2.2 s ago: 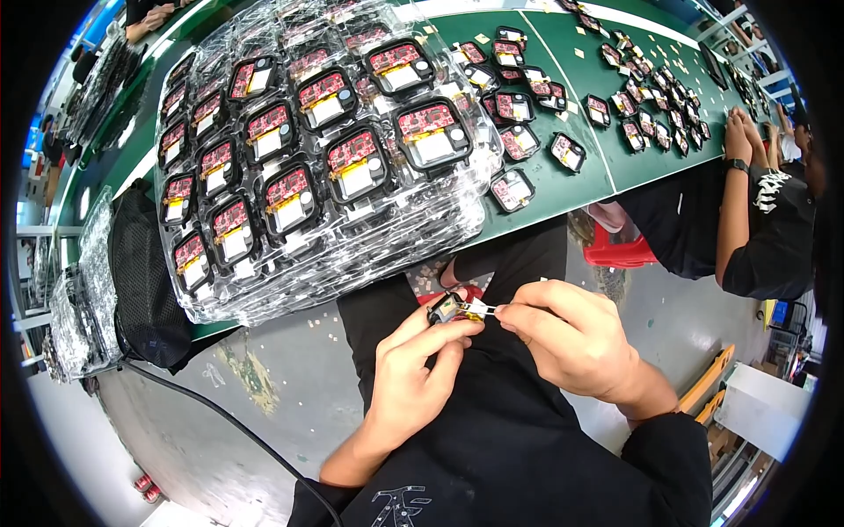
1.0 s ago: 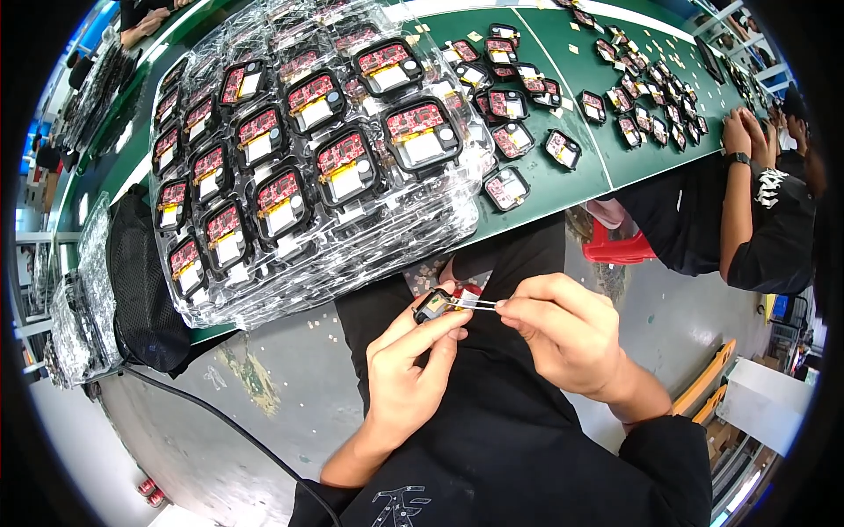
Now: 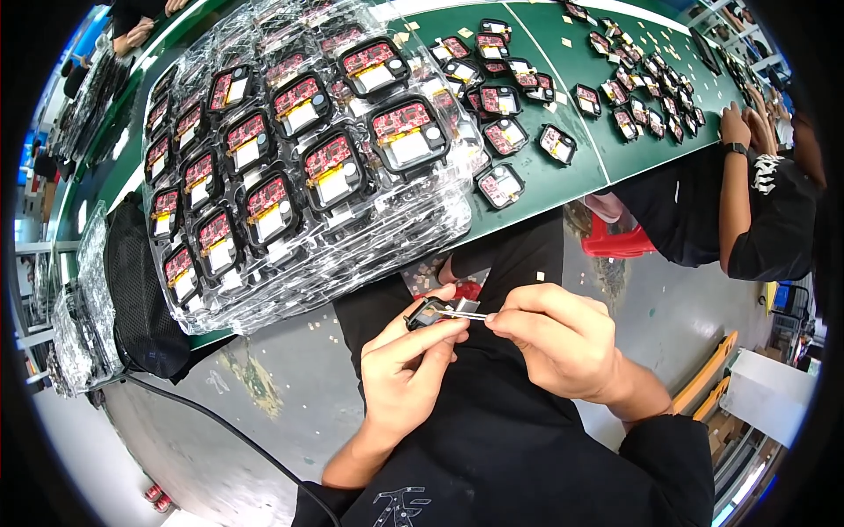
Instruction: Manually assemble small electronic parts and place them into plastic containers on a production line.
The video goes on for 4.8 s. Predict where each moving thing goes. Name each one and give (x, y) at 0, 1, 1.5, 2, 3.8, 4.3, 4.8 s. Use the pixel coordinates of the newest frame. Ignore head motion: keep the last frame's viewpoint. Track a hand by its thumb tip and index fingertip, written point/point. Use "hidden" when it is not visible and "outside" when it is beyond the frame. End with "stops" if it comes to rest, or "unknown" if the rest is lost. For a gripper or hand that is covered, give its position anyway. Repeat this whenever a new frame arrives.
metal tweezers: (470, 316) (507, 269) (513, 306) (494, 340) (575, 198) (595, 135) (607, 89)
black casing with red circuit board: (429, 315) (434, 315) (448, 317) (452, 322) (536, 200) (530, 167) (530, 167)
black casing with red circuit board: (613, 94) (613, 94) (613, 94) (613, 94) (613, 94) (613, 94) (577, 167)
left hand: (450, 331)/(463, 316) (441, 330)/(426, 298) (453, 328)/(448, 294) (458, 332)/(457, 288) (476, 342)/(445, 271) (479, 341)/(464, 285) (479, 343)/(470, 293)
right hand: (509, 329)/(498, 315) (524, 283)/(521, 271) (479, 327)/(478, 318) (484, 327)/(474, 313) (541, 210)/(553, 202) (590, 138)/(603, 133) (607, 101)/(612, 95)

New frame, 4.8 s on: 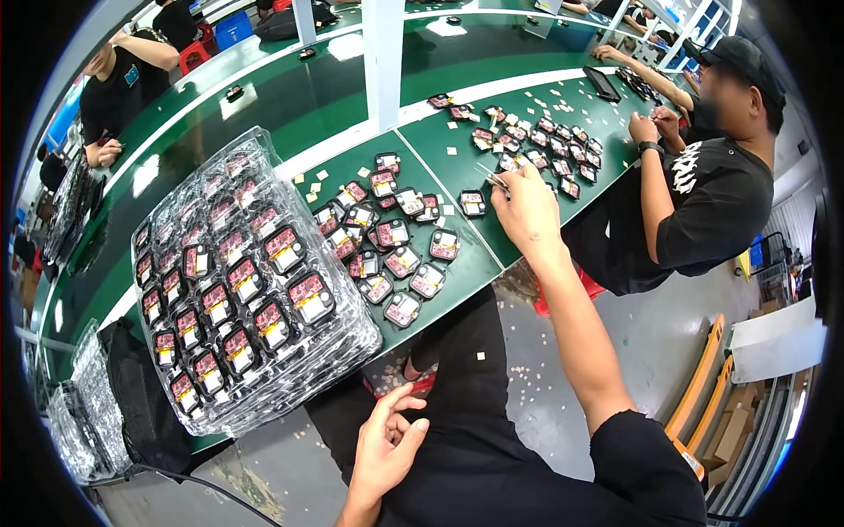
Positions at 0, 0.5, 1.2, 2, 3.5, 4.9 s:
metal tweezers: (496, 179) (441, 441) (413, 399) (408, 395) (396, 401) (398, 398)
black casing with red circuit board: (461, 270) (401, 398) (376, 399) (377, 404) (364, 401) (365, 400)
left hand: (425, 423)/(408, 386) (432, 438)/(383, 369) (365, 404)/(363, 377) (366, 413)/(363, 384) (354, 415)/(344, 388) (358, 415)/(345, 386)
right hand: (497, 190)/(502, 183) (437, 412)/(413, 396) (433, 411)/(420, 390) (430, 400)/(424, 387) (421, 417)/(417, 400) (424, 415)/(420, 397)

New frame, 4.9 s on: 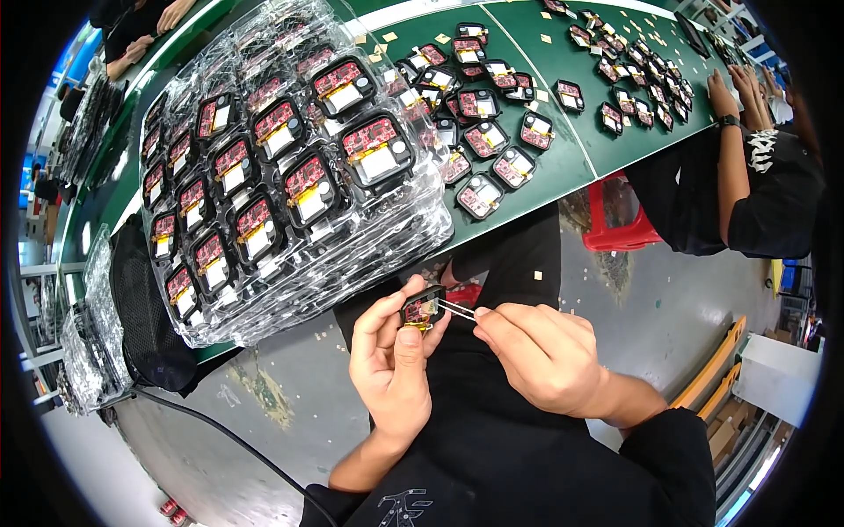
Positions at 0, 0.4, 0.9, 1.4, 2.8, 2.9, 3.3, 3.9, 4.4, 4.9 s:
metal tweezers: (459, 311) (456, 312) (459, 312) (457, 312) (474, 305) (475, 305) (506, 305) (505, 323) (484, 348) (495, 326)
left hand: (405, 327)/(393, 287) (398, 328)/(386, 288) (399, 325)/(388, 286) (397, 324)/(386, 285) (420, 322)/(386, 291) (425, 327)/(386, 301) (431, 328)/(402, 302) (436, 326)/(413, 300) (430, 326)/(410, 311) (436, 328)/(422, 308)
right hand: (486, 337)/(488, 313) (480, 334)/(482, 312) (483, 335)/(485, 311) (481, 335)/(483, 313) (451, 343)/(450, 318) (456, 328)/(451, 334) (460, 326)/(454, 307) (469, 321)/(468, 302) (462, 334)/(457, 315) (467, 327)/(461, 307)

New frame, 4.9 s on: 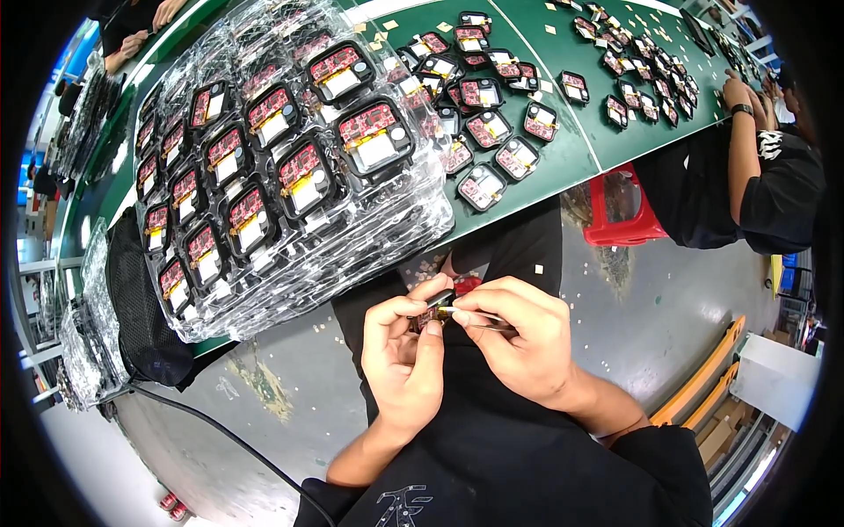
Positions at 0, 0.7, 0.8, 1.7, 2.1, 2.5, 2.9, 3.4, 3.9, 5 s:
metal tweezers: (496, 321) (492, 310) (492, 311) (494, 279) (481, 279) (486, 304) (550, 120) (577, 83) (600, 50) (488, 299)
black casing with red circuit board: (434, 310) (435, 308) (435, 307) (431, 310) (432, 308) (450, 311) (525, 120) (514, 105) stops
black casing with red circuit board: (612, 63) (612, 63) (612, 63) (612, 63) (612, 63) (612, 63) (612, 63) (605, 58) (596, 51) (442, 299)
left hand: (435, 323)/(420, 303) (440, 324)/(417, 299) (440, 324)/(417, 299) (431, 324)/(408, 296) (440, 323)/(419, 297) (451, 324)/(439, 287) (465, 335)/(441, 281) (458, 337)/(434, 288) (457, 345)/(444, 313) (446, 316)/(435, 273)
right hand: (466, 322)/(461, 301) (459, 313)/(455, 294) (455, 311)/(452, 293) (449, 309)/(451, 284) (446, 310)/(455, 284) (463, 308)/(464, 290) (532, 129)/(550, 112) (595, 65)/(613, 66) (591, 68)/(604, 50) (490, 315)/(486, 285)

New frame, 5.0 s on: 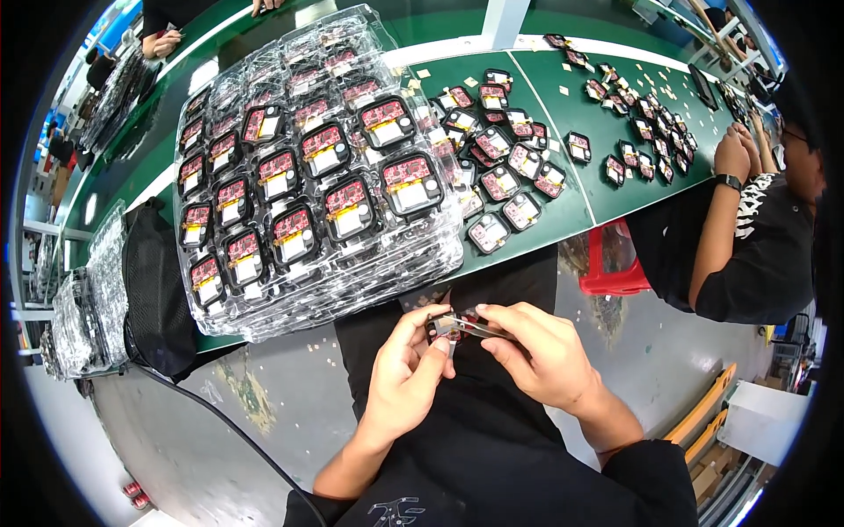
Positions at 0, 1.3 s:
metal tweezers: (485, 329) (471, 339)
left hand: (446, 343)/(440, 304) (441, 354)/(452, 318)
right hand: (486, 344)/(485, 317) (497, 349)/(493, 334)

